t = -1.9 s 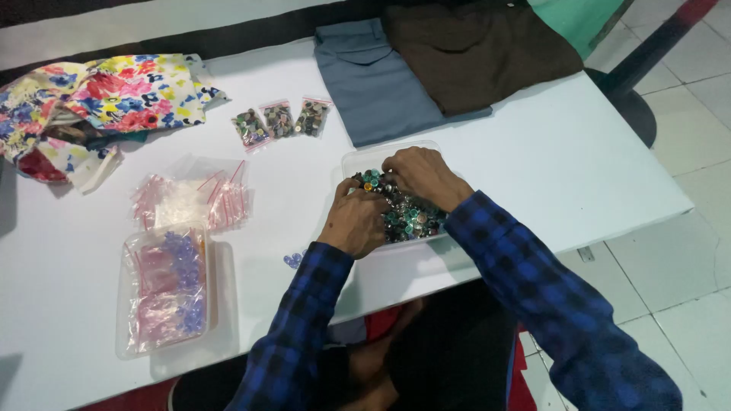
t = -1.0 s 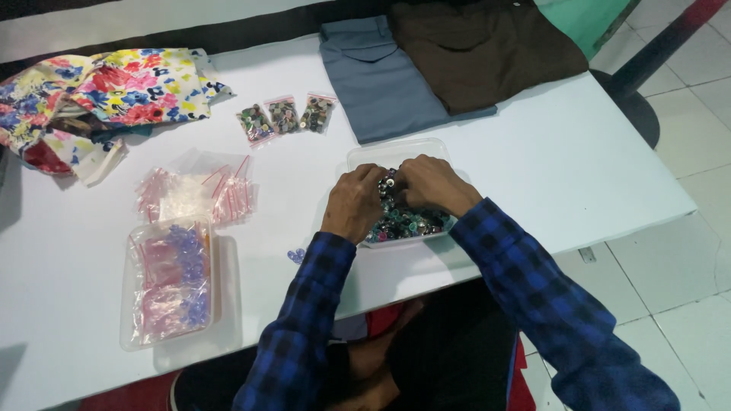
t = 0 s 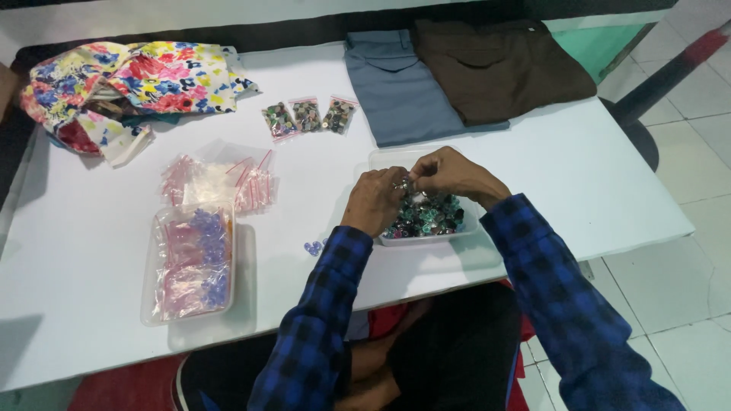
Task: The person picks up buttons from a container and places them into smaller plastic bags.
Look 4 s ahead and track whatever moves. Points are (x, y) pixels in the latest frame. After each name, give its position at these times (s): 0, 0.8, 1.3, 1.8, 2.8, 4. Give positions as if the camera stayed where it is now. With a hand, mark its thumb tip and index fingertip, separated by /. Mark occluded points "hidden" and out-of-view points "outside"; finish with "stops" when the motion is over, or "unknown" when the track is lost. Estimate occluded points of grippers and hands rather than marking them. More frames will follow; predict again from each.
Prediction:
right hand: (413, 188)/(412, 189) (416, 193)/(406, 181) (415, 194)/(400, 187) (427, 174)/(414, 175) (435, 166)/(428, 165) (443, 178)/(433, 181)

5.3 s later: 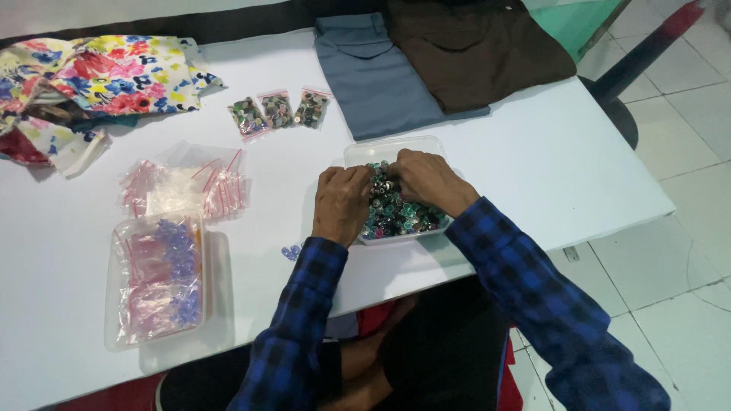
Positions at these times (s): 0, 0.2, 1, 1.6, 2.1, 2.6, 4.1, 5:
small blue button: hidden hidden hidden hidden hidden hidden (382, 174) (297, 282)
left hand: (370, 184)/(373, 177) (368, 184)/(374, 177) (372, 188)/(378, 183) (371, 190)/(375, 184) (371, 191)/(375, 184) (370, 190)/(375, 186) (381, 180)/(376, 174) (291, 280)/(286, 278)
right hand: (403, 178)/(395, 178) (415, 181)/(407, 181) (420, 163)/(416, 166) (415, 156)/(413, 161) (427, 162)/(423, 164) (398, 165)/(397, 171) (383, 175)/(381, 169) (298, 283)/(297, 279)

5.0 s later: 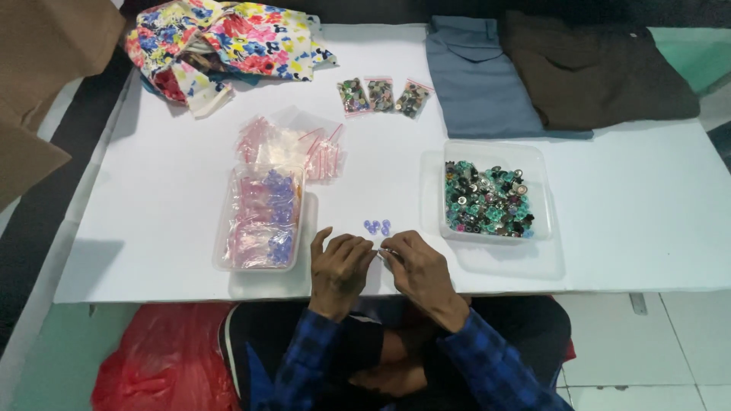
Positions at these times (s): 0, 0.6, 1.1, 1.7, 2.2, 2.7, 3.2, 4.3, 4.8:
small clear zip bag with red seal: hidden hidden hidden hidden hidden hidden (326, 147) (354, 150) (389, 200)
left hand: (375, 247)/(372, 244) (376, 251)/(367, 236) (372, 255)/(367, 225) (369, 252)/(369, 229) (365, 247)/(361, 223) (350, 194)/(340, 167) (351, 190)/(334, 166) (367, 185)/(322, 160) (393, 204)/(377, 191)
right hand: (383, 251)/(383, 247) (380, 251)/(389, 227) (379, 251)/(385, 222) (377, 249)/(379, 227) (379, 243)/(386, 223) (343, 150)/(342, 137) (342, 147)/(343, 141) (376, 151)/(371, 145) (417, 204)/(405, 200)

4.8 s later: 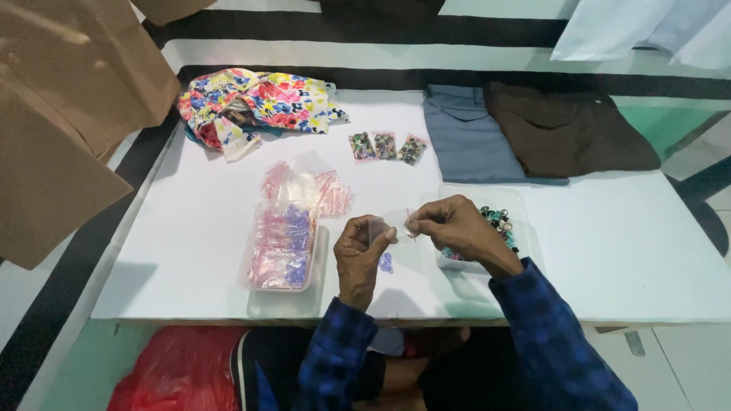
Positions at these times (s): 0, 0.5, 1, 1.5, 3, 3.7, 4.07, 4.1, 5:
small clear zip bag with red seal: (392, 225) (388, 243) (383, 241) (391, 243) (395, 291) (380, 274) (358, 260) (358, 261) (359, 254)
left hand: (395, 228)/(382, 218) (401, 244)/(384, 237) (388, 237)/(385, 234) (380, 241)/(385, 225) (382, 308)/(387, 309) (373, 278)/(374, 278) (351, 266)/(351, 264) (350, 266)/(350, 264) (348, 260)/(350, 256)
right hand: (414, 228)/(405, 225) (408, 240)/(409, 236) (406, 243)/(401, 226) (411, 250)/(403, 255) (415, 306)/(400, 297) (401, 274)/(390, 277) (392, 261)/(379, 242) (393, 262)/(383, 245) (387, 255)/(383, 251)

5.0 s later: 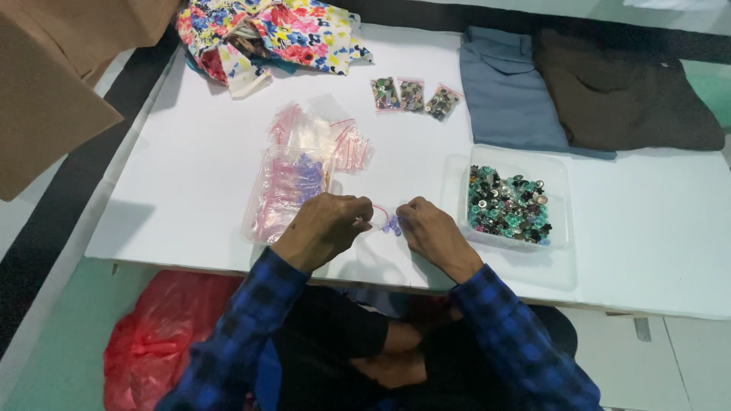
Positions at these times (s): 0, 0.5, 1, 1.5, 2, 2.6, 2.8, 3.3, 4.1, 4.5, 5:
small clear zip bag with red seal: (375, 220) (372, 215) (376, 213) (366, 216) (369, 215) (367, 212) (359, 210) (362, 211) (373, 213) (380, 218) (388, 218)
bunch of small blue buttons: (392, 226) (392, 226) (392, 226) (392, 226) (392, 226) (392, 226) (378, 228) (390, 218) (359, 227) (370, 229) (381, 230)
small blue button: (399, 217) (406, 207) (366, 231) (357, 229) (360, 229) hidden hidden hidden hidden hidden hidden
small blue button: hidden hidden hidden (391, 221) (406, 213) (358, 224) hidden hidden hidden hidden hidden
left hand: (362, 226)/(365, 221) (362, 220)/(363, 215) (371, 220)/(371, 212) (359, 216)/(357, 210) (364, 219)/(360, 213) (359, 214)/(357, 207) (351, 212)/(348, 207) (355, 214)/(353, 207) (370, 216)/(366, 209) (381, 215)/(377, 208) (383, 217)/(385, 206)
right hand: (403, 221)/(398, 216) (405, 211)/(401, 200) (393, 207)/(380, 194) (392, 230)/(386, 213) (408, 217)/(403, 206) (400, 208)/(397, 195) (382, 233)/(378, 220) (396, 223)/(391, 215) (376, 211)/(365, 189) (382, 217)/(383, 208) (402, 216)/(402, 193)

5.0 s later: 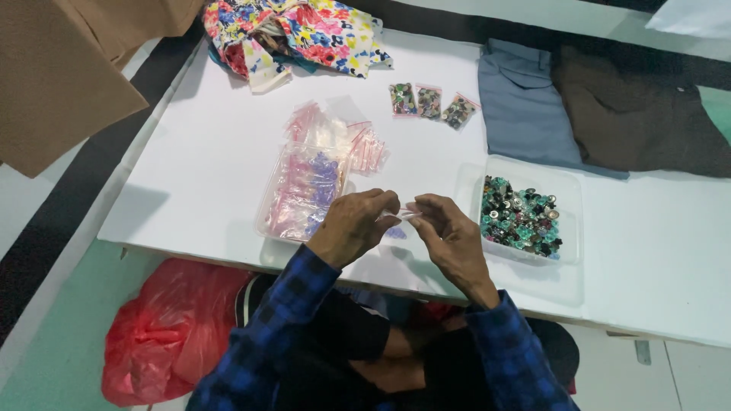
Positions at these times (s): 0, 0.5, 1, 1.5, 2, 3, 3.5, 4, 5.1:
small clear zip bag with red seal: (399, 223) (398, 230) (398, 224) (342, 202) (293, 194) (299, 189) (295, 191) stops
bunch of small blue buttons: (395, 233) (391, 242) (394, 233) (358, 211) (312, 194) (314, 188) (311, 189) (312, 191) (316, 197)
left hand: (393, 222)/(396, 211) (401, 221)/(399, 215) (402, 217)/(397, 213) (335, 183)/(327, 176) (282, 190)/(273, 184) (279, 193)/(284, 173) (278, 189)/(281, 170) (275, 183)/(272, 167) (277, 187)/(268, 176)
right hand: (413, 221)/(414, 198) (410, 220)/(406, 216) (405, 224)/(405, 204) (366, 204)/(369, 182) (323, 197)/(324, 175) (307, 206)/(314, 170) (310, 207)/(311, 171) (308, 211)/(312, 171) (308, 215)/(314, 171)

